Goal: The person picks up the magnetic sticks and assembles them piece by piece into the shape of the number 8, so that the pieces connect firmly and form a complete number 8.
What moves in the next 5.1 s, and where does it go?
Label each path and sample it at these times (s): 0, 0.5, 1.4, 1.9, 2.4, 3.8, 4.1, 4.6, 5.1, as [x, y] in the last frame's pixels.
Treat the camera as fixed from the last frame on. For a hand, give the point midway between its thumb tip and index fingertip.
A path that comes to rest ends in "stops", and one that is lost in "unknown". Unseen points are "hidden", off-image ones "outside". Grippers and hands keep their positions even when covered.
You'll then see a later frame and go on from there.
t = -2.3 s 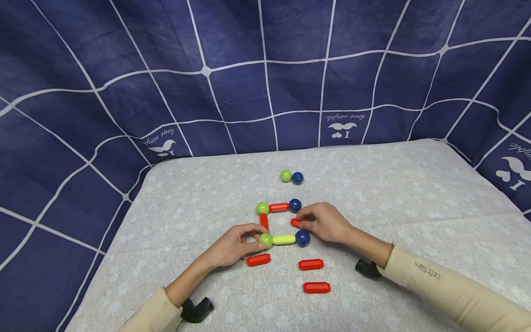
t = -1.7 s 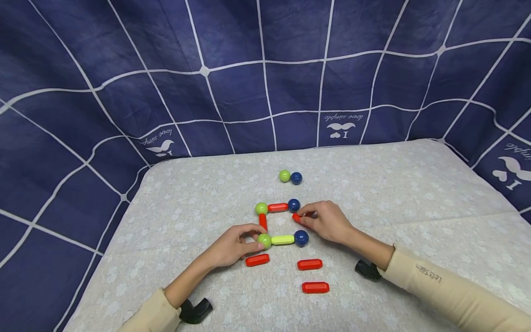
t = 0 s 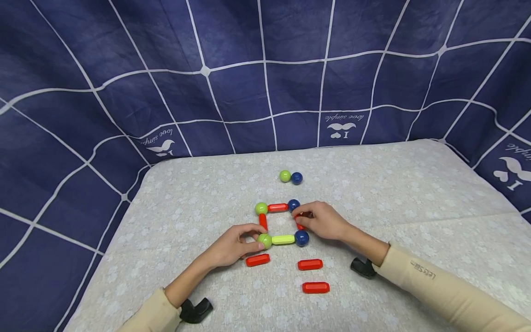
left hand: [263, 245] [263, 244] [263, 244] [263, 244] [257, 255] [253, 261] [254, 261] [264, 264] [272, 267]
right hand: [291, 222] [291, 222] [297, 237] [298, 242] stops

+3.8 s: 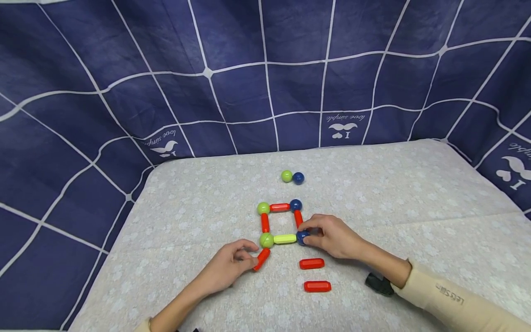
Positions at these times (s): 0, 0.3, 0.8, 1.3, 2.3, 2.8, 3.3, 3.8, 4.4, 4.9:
left hand: [255, 260] [256, 260] [265, 263] [274, 265] [269, 264] [262, 205] [282, 172] [286, 174] [283, 176] [281, 177]

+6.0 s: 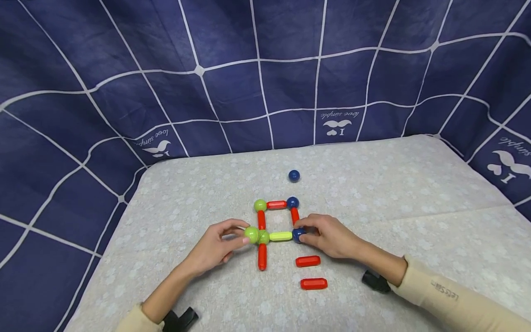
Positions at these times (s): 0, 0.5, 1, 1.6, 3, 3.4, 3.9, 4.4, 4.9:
green magnetic ball: [251, 235] [255, 277] [259, 279] [267, 279] stops
left hand: [246, 236] [251, 281] [254, 284] [256, 283] [264, 285] stops
right hand: [295, 238] [295, 239] [295, 239] [295, 239] [295, 238] [297, 239] [303, 269] stops

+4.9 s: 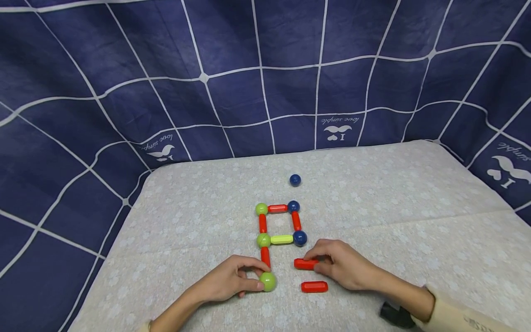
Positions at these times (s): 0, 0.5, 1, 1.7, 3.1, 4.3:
red magnetic stick: [307, 265] [294, 278] [288, 282] stops
right hand: [306, 271] [293, 284] [287, 288] [287, 288] [298, 237] [291, 177]

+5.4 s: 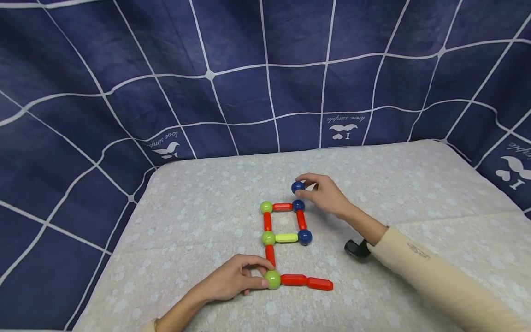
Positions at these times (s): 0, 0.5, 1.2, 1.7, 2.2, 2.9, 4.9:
blue magnetic ball: [298, 188] [315, 241] [314, 271] [313, 273] stops
red magnetic stick: [319, 284] [319, 284] [319, 284] [319, 284] [319, 284] [319, 284] [322, 298]
right hand: [294, 189] [311, 249] [310, 278] [308, 283] [309, 284] [310, 286] [319, 307]

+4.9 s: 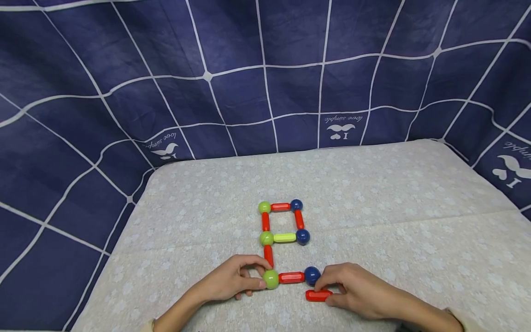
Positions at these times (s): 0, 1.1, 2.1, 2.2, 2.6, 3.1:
red magnetic stick: [319, 296] [319, 252] [311, 252] [309, 253] stops
right hand: [316, 306] [318, 257] [307, 256] [305, 259] [301, 261] [301, 264]

